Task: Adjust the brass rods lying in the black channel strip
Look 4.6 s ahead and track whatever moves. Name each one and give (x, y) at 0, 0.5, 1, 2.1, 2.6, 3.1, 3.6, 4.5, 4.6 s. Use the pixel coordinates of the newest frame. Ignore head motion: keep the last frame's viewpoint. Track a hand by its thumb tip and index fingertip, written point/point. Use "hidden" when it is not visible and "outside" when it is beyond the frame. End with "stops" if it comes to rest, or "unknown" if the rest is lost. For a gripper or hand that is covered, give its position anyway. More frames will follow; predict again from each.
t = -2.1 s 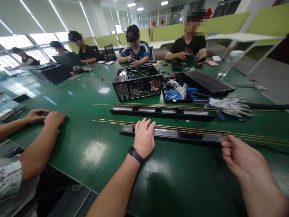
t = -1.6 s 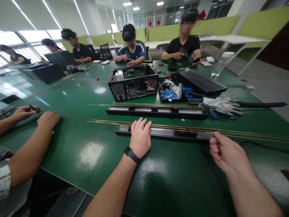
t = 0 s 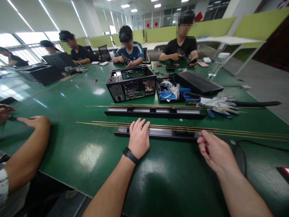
long thin brass rod: (177, 130) (172, 130) (165, 130) (150, 129) (146, 129) (142, 128) (139, 128) (136, 128) (135, 128)

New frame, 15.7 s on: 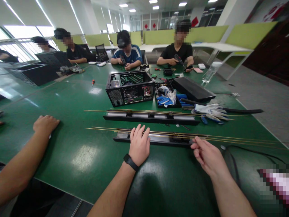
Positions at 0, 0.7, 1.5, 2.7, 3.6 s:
long thin brass rod: (177, 136) (176, 136) (176, 137) (172, 136) (152, 135)

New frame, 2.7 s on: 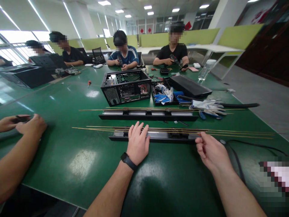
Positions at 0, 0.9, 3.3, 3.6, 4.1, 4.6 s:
long thin brass rod: (170, 133) (150, 132) (133, 133) (136, 132) stops
right hand: (198, 129)/(199, 135) (196, 129)/(196, 135) (194, 132)/(196, 137) (192, 130)/(193, 135) (196, 129)/(194, 135) (203, 130)/(203, 135)

